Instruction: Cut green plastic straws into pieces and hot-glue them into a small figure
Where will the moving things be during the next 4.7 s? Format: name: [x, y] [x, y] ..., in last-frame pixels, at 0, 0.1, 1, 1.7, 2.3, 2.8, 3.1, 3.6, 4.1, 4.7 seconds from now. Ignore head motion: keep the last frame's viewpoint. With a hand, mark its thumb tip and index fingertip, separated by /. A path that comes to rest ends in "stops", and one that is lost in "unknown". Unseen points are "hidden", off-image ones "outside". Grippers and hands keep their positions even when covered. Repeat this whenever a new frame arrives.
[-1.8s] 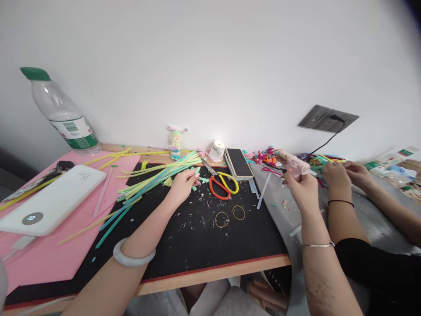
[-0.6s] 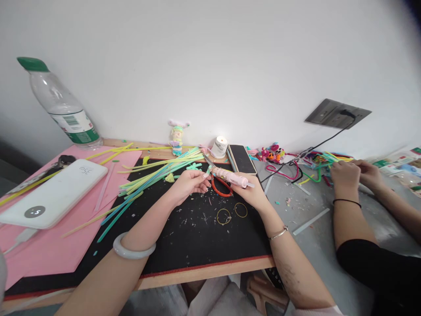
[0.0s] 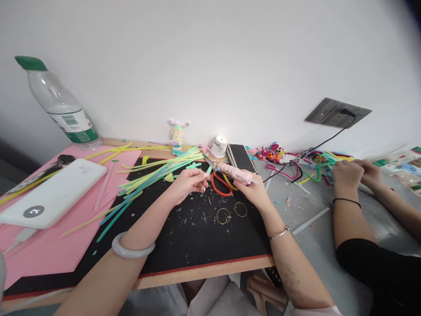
pink hot glue gun: [236, 174] [237, 176] [234, 176] [237, 175] [237, 174] [237, 176] [234, 177] [232, 178] [233, 177] [245, 169]
right hand: [233, 181]/[231, 177] [233, 182]/[230, 177] [231, 183]/[226, 175] [233, 182]/[228, 173] [234, 181]/[230, 173] [233, 182]/[229, 174] [232, 183]/[227, 174] [231, 186]/[227, 179] [232, 184]/[228, 176] [241, 176]/[239, 172]

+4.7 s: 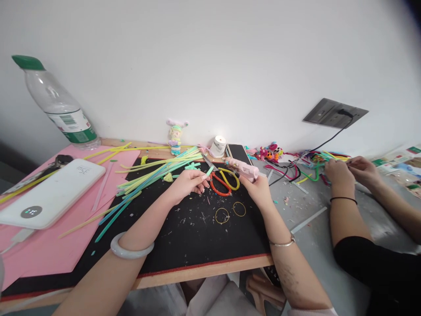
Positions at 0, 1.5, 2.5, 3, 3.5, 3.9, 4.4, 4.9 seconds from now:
pink hot glue gun: [243, 169] [288, 190] stops
short green straw piece: [210, 171] [199, 175] [186, 160] [187, 161] [199, 168] [202, 172] [204, 175] [204, 179]
short green straw piece: hidden hidden [192, 182] [204, 172] [211, 171] [206, 175] stops
left hand: [209, 176]/[210, 181] [201, 175]/[201, 179] [188, 165]/[189, 167] [189, 166]/[190, 169] [199, 174]/[199, 179] [201, 178]/[200, 184] [202, 180]/[202, 187] [202, 182]/[202, 188]
right hand: [239, 176]/[237, 172] [259, 190]/[264, 191] [201, 182]/[201, 182] [209, 177]/[204, 167] [217, 168]/[217, 166] [213, 170]/[212, 173] stops

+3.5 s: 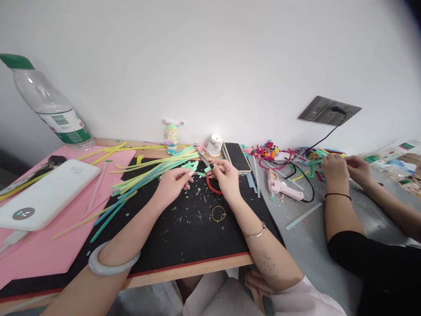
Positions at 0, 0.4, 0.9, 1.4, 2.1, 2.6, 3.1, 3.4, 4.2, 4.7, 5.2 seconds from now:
short green straw piece: [195, 167] [198, 170] [201, 174] [200, 177] stops
short green straw piece: [207, 169] [202, 173] [203, 176] [203, 174] [205, 173] [205, 176] [205, 171] [206, 173] [206, 176] stops
left hand: [195, 173]/[195, 177] [197, 176]/[196, 183] [198, 179]/[198, 185] [198, 180]/[198, 186] [197, 181]/[199, 185] [200, 182]/[202, 186] [196, 179]/[199, 184] [197, 179]/[202, 183] [198, 181]/[203, 184] [202, 185]/[203, 184] [200, 182]/[200, 186]
right hand: [213, 166]/[213, 164] [209, 169]/[208, 171] [210, 169]/[209, 171] [209, 170]/[209, 170] [213, 164]/[214, 163] [208, 169]/[206, 174] [207, 172]/[205, 170] [205, 176]/[206, 174] stops

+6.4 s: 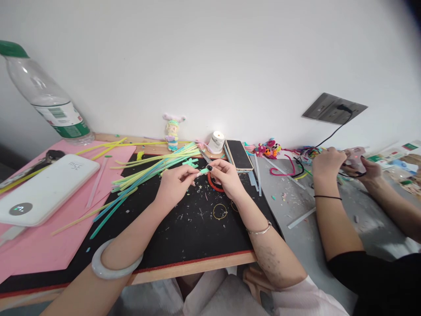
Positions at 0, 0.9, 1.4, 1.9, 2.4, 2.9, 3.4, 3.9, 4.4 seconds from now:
short green straw piece: [206, 170] [204, 169] [203, 171] [203, 173] [201, 179] [199, 181] [199, 181] [199, 180] [202, 171]
right hand: [210, 168]/[210, 168] [210, 167]/[209, 168] [208, 171]/[206, 165] [206, 173]/[201, 172] [203, 176]/[201, 175] [204, 178]/[200, 177] [203, 177]/[202, 176] [203, 177]/[202, 177] [204, 175]/[205, 170]

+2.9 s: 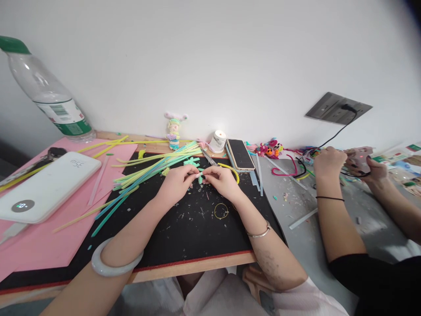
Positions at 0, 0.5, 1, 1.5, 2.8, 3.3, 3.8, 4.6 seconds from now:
pink hot glue gun: [360, 156] [360, 156] [360, 156] [360, 156] [360, 156] [360, 156] [264, 170] [280, 155]
short green straw piece: [200, 176] [200, 176] [200, 176] [201, 172] [200, 168] [192, 163] [194, 165] [212, 177]
short green straw piece: [201, 180] [200, 180] [201, 180] [203, 170] [202, 169] [194, 165] [196, 166] [212, 179]
left hand: [198, 175]/[200, 177] [198, 174]/[200, 176] [199, 175]/[200, 176] [200, 177]/[201, 175] [204, 172]/[202, 163] [191, 161]/[192, 162] [194, 164]/[192, 160] [215, 180]/[215, 178]
right hand: [205, 177]/[202, 176] [204, 177]/[203, 176] [204, 176]/[204, 176] [206, 174]/[206, 170] [207, 170]/[209, 170] [263, 159]/[260, 151] [270, 178]/[268, 166] [276, 165]/[276, 157]

